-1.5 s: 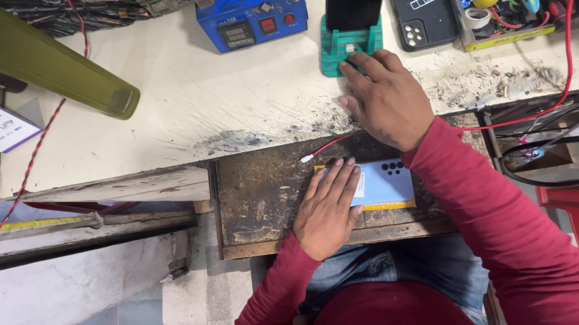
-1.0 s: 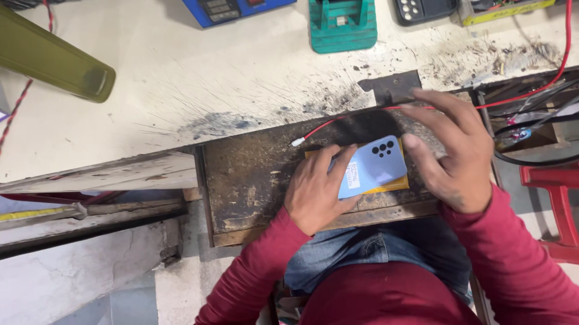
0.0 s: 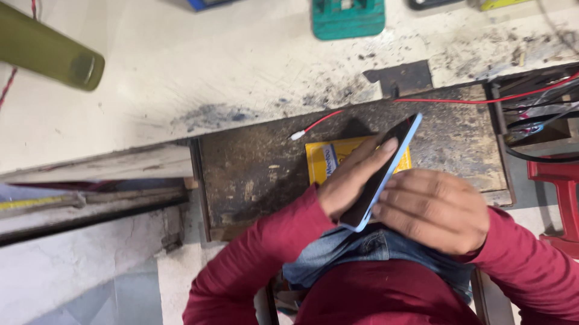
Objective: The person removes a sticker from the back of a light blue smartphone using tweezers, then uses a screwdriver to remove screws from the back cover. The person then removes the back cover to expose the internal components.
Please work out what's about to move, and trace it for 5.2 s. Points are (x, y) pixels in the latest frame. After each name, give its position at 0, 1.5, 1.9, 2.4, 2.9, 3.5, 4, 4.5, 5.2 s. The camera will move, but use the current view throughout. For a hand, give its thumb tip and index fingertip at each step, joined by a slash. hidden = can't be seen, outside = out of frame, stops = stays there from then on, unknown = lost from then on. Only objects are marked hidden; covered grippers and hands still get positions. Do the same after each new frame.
light blue smartphone: (382, 172) (384, 161) (385, 159) (387, 162) (386, 165) (387, 162) (389, 166) (388, 169) (389, 171)
left hand: (387, 148)/(401, 138) (401, 149)/(407, 131) (401, 147)/(407, 132) (401, 147)/(410, 123) (395, 143)/(412, 124) (396, 137)/(410, 137) (398, 143)/(409, 125) (398, 143)/(411, 129) (398, 174)/(417, 135)
right hand: (392, 217)/(380, 203) (384, 212)/(365, 198) (387, 207)/(369, 195) (386, 196)/(374, 183) (392, 187)/(380, 174) (383, 177)/(391, 157) (398, 190)/(385, 176) (393, 171)/(411, 149) (408, 162)/(438, 138)

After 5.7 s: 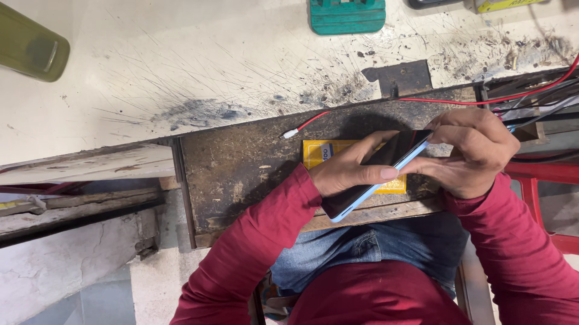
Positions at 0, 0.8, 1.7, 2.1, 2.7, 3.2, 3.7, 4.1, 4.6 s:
light blue smartphone: (381, 176) (373, 174) (373, 173) (370, 171) (368, 170) (367, 172) (414, 164) (405, 160) (408, 161)
left hand: (388, 173)/(400, 135) (384, 166)/(397, 141) (382, 164)/(394, 142) (376, 164)/(389, 143) (375, 162)/(391, 146) (370, 166)/(397, 140) (382, 182)/(412, 140) (375, 178)/(406, 140) (375, 176)/(409, 144)
right hand: (397, 167)/(434, 136) (391, 164)/(435, 131) (386, 165)/(434, 130) (383, 161)/(429, 129) (383, 162)/(426, 128) (388, 160)/(420, 133) (430, 160)/(457, 142) (409, 162)/(435, 138) (404, 164)/(446, 135)

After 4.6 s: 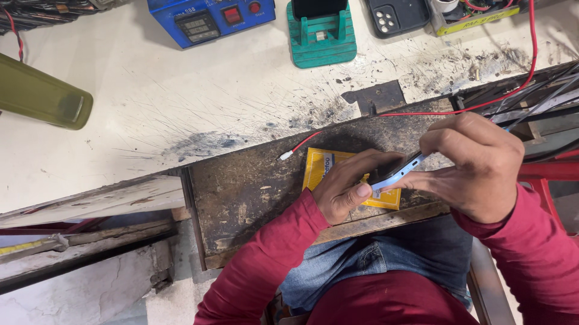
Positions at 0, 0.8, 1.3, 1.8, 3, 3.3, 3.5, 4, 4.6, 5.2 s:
left hand: (364, 188)/(398, 156) (369, 200)/(399, 166) (361, 197)/(396, 166) (360, 196)/(394, 165) (367, 199)/(396, 161) (377, 198)/(400, 158) (380, 198)/(400, 159) (397, 194)/(416, 155) (379, 184)/(401, 150) (379, 198)/(405, 155)
right hand: (393, 175)/(426, 146) (405, 188)/(437, 162) (398, 187)/(431, 163) (398, 188)/(430, 163) (399, 183)/(425, 165) (399, 192)/(410, 172) (407, 194)/(410, 177) (409, 189)/(402, 177) (400, 186)/(395, 162) (410, 182)/(420, 159)

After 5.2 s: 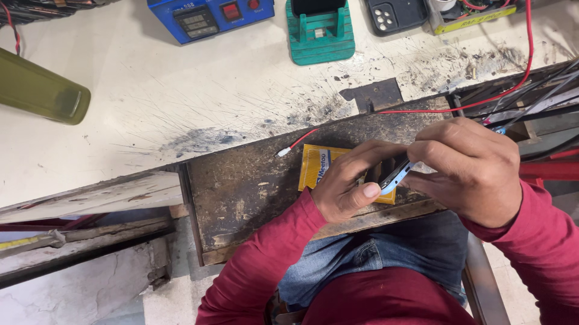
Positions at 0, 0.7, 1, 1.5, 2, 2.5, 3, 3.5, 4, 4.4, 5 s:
light blue smartphone: (394, 172) (394, 172) (393, 170) (385, 165) (381, 167) (380, 167) (381, 166) (378, 166) (376, 167) stops
left hand: (374, 191)/(401, 149) (372, 190)/(398, 150) (370, 188)/(398, 150) (362, 186)/(391, 143) (359, 184)/(383, 143) (356, 185)/(380, 142) (355, 183)/(389, 155) (350, 182)/(384, 155) (347, 182)/(384, 156) (345, 183)/(384, 157) (343, 184)/(380, 159)
right hand: (405, 176)/(415, 153) (388, 176)/(418, 150) (384, 175)/(419, 146) (383, 170)/(413, 141) (379, 172)/(409, 142) (375, 170)/(407, 142) (375, 170)/(409, 144) (367, 172)/(406, 146) (368, 175)/(404, 147) stops

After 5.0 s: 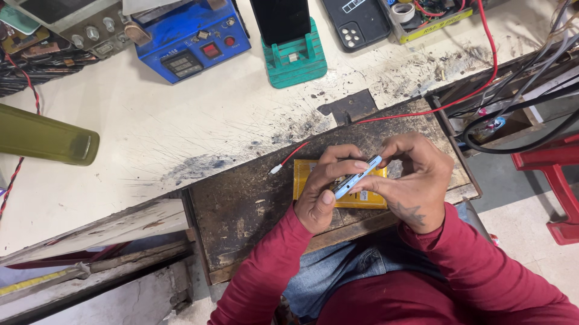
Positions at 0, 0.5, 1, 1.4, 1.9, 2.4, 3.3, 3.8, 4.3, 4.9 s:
light blue smartphone: (357, 177) (356, 165) (360, 169) (361, 167) (344, 183) (358, 194) (361, 189) stops
left hand: (326, 195)/(363, 167) (337, 185)/(355, 152) (360, 182)/(356, 140) (362, 186)/(356, 137) (337, 156)/(342, 131) (363, 148)/(365, 139) (366, 146)/(366, 139) (363, 146)/(365, 143) (365, 142)/(365, 137) (369, 141)/(368, 134)
right hand: (353, 185)/(383, 155) (355, 197)/(363, 171) (357, 199)/(363, 167) (361, 198)/(365, 170) (371, 198)/(363, 194) (375, 217)/(355, 212) (366, 245)/(349, 237) (360, 255)/(349, 244) (358, 249)/(348, 244) (356, 250)/(350, 242)

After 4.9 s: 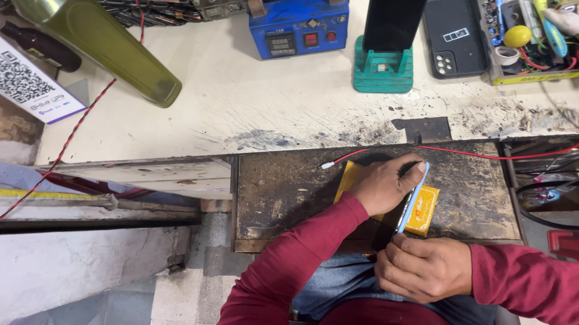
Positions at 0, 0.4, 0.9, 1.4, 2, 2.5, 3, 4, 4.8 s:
light blue smartphone: (404, 209) (408, 211) (449, 193) (447, 195) (448, 200) (445, 200) (442, 201) (437, 197) (436, 195)
left hand: (426, 169)/(422, 164) (425, 171)/(425, 166) (407, 200)/(452, 182) (410, 206)/(448, 187) (414, 205)/(447, 186) (414, 205)/(448, 184) (416, 206)/(448, 186) (419, 203)/(446, 180) (430, 196)/(448, 177)
right hand: (385, 267)/(382, 258) (413, 260)/(411, 250) (463, 192)/(490, 179) (451, 198)/(487, 178) (458, 205)/(478, 185) (452, 207)/(466, 185) (458, 211)/(462, 194) (446, 208)/(452, 187) (468, 213)/(452, 183)

